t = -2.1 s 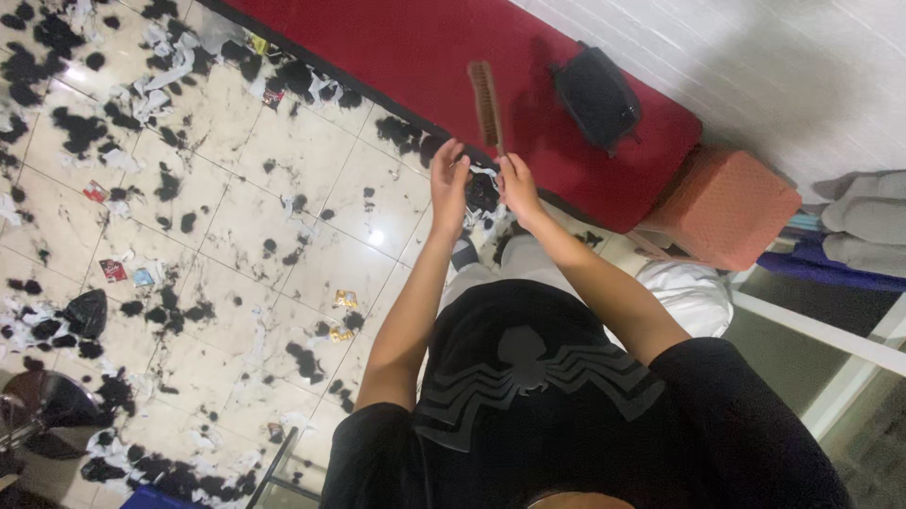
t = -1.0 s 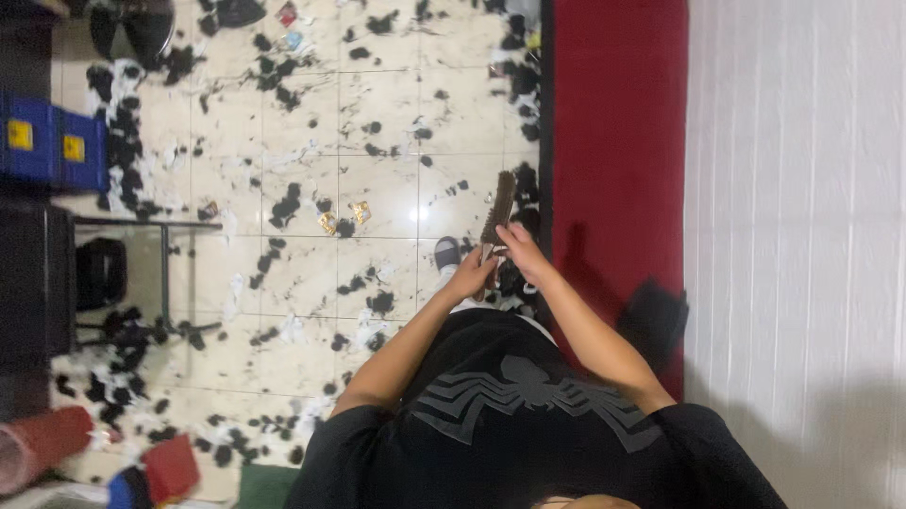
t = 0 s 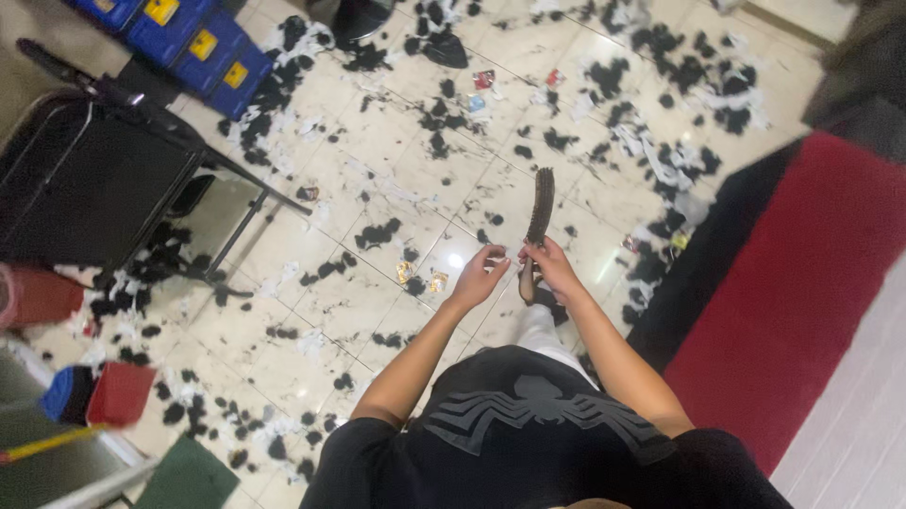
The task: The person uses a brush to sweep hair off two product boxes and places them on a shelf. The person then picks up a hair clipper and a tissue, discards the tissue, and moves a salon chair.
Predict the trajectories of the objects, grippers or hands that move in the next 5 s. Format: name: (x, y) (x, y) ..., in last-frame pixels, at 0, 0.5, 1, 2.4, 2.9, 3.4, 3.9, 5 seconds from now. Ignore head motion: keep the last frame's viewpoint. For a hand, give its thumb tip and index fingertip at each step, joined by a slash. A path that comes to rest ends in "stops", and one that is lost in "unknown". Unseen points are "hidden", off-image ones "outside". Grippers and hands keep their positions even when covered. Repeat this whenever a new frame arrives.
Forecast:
wooden hand brush: (538, 226) (511, 124) (366, 11) outside outside outside outside hidden
left hand: (508, 264)/(502, 252) (486, 169)/(473, 162) (342, 79)/(330, 78) outside outside outside outside (4, 101)/(8, 114)
right hand: (528, 248)/(525, 244) (509, 151)/(507, 152) (376, 31)/(375, 33) outside outside outside outside outside

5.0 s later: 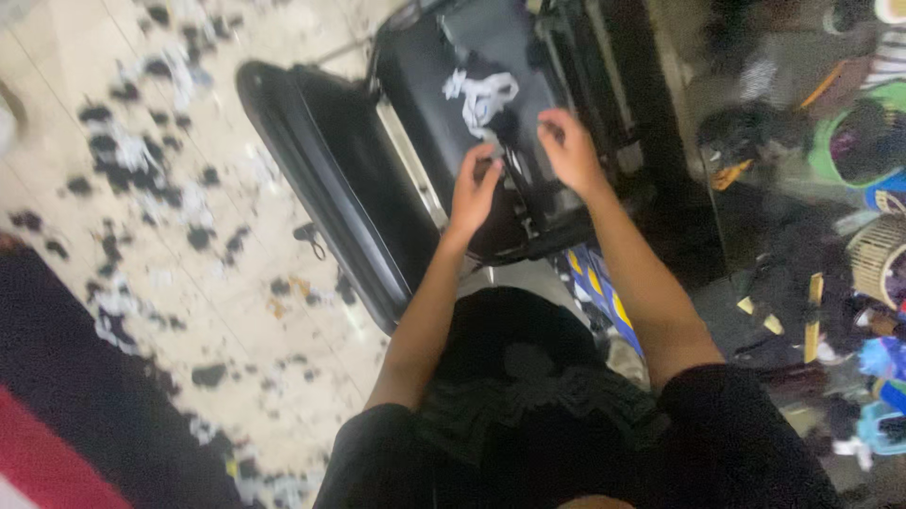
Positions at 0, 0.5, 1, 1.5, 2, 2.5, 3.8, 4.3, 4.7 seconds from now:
crumpled white tissue: (483, 100) (483, 100) (465, 107) (481, 116) (444, 111) (305, 329) (91, 241) (46, 73) outside
left hand: (498, 164)/(492, 147) (493, 134)/(480, 147) (468, 110)/(472, 119) (466, 110)/(475, 103) (442, 139)/(429, 125) (299, 418)/(268, 414) (23, 312)/(19, 301) outside outside
right hand: (540, 128)/(541, 115) (524, 62)/(532, 32) unknown

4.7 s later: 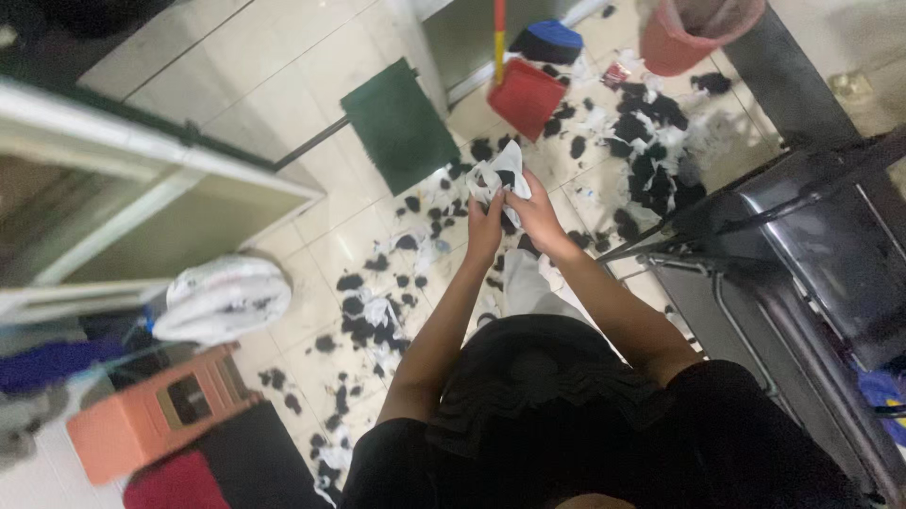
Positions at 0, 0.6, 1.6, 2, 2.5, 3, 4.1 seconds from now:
crumpled white tissue: (498, 177) (587, 90) (694, 34) (697, 19) (690, 18) (690, 18) hidden
left hand: (499, 194)/(493, 181) (623, 21)/(617, 7) outside outside outside outside (572, 311)/(586, 330)
right hand: (506, 192)/(507, 169) (633, 19)/(640, 6) outside outside outside outside (553, 354)/(567, 360)

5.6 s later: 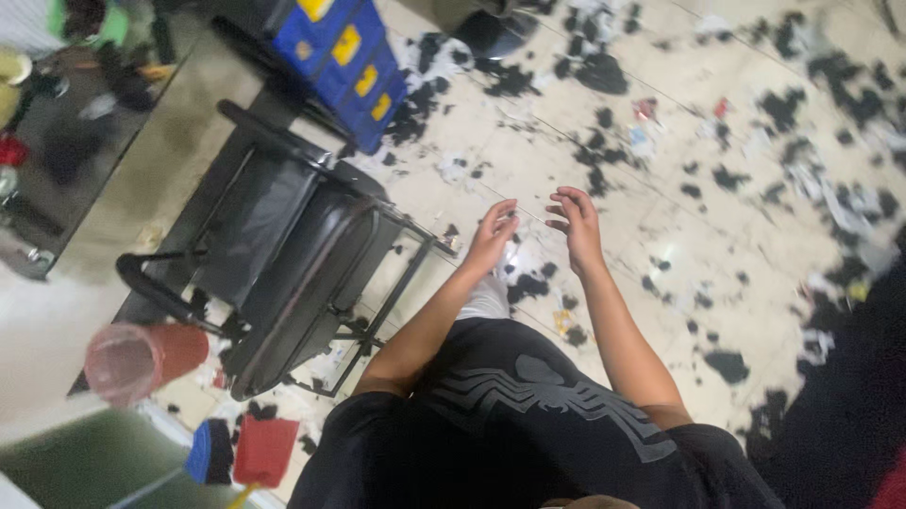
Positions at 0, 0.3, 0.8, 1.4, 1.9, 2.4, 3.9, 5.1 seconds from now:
black metal-frame salon chair: (290, 262) (290, 262) (290, 262) (290, 262) (300, 256) (289, 254) (319, 276) (455, 370)
left hand: (516, 220)/(513, 200) (461, 191)/(454, 177) (407, 282)/(403, 280) (313, 370)/(311, 363) (247, 385)/(253, 369) (197, 323)/(198, 319) (246, 338)/(265, 345) (383, 429)/(398, 434)
right hand: (566, 199)/(560, 190) (485, 158)/(478, 156) (364, 225)/(356, 222) (327, 179)/(330, 179) (337, 178)/(344, 180) (297, 153)/(298, 153) (326, 165)/(351, 192) (472, 258)/(488, 281)

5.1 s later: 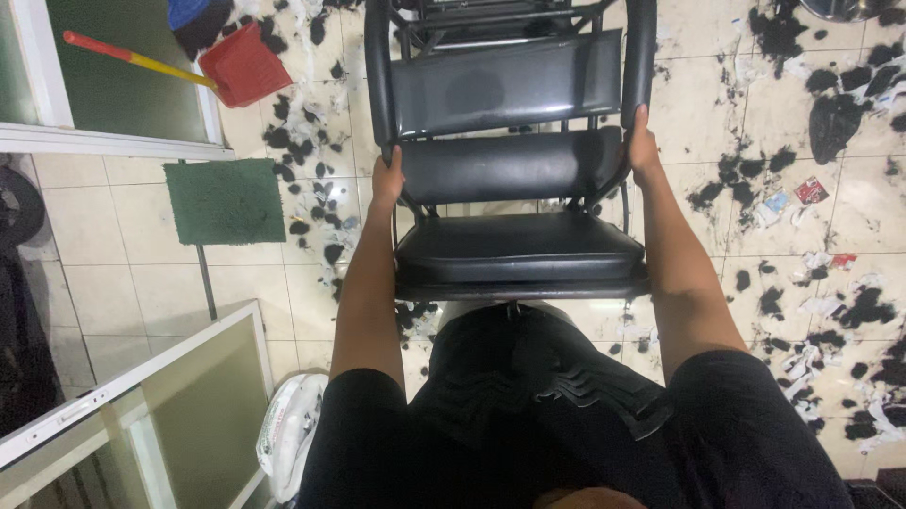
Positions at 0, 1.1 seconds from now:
black metal-frame salon chair: (510, 167) (445, 231)
left hand: (400, 141)/(401, 161) (322, 278)/(305, 253)
right hand: (645, 97)/(617, 137) (409, 218)/(403, 187)

